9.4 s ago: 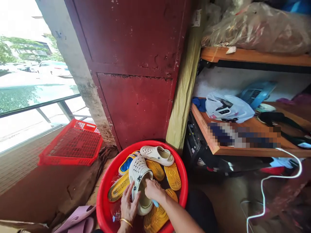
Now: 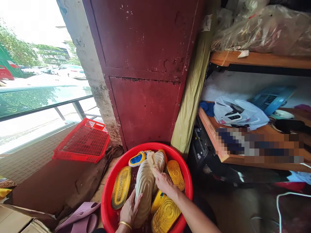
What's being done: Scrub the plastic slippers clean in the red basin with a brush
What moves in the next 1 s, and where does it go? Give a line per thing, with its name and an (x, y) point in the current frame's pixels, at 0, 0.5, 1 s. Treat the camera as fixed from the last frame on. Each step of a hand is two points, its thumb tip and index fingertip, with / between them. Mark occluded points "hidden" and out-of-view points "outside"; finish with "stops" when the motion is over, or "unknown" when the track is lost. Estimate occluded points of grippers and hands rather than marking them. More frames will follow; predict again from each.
white perforated clog: (144, 191) (143, 185) (151, 180)
scrub brush with blue handle: (155, 168) (167, 180) (166, 189)
left hand: (139, 195)/(140, 190) (138, 191)/(137, 188) (143, 196)/(141, 184)
right hand: (159, 179)/(154, 170) (166, 191)/(163, 179) (167, 203)/(165, 189)

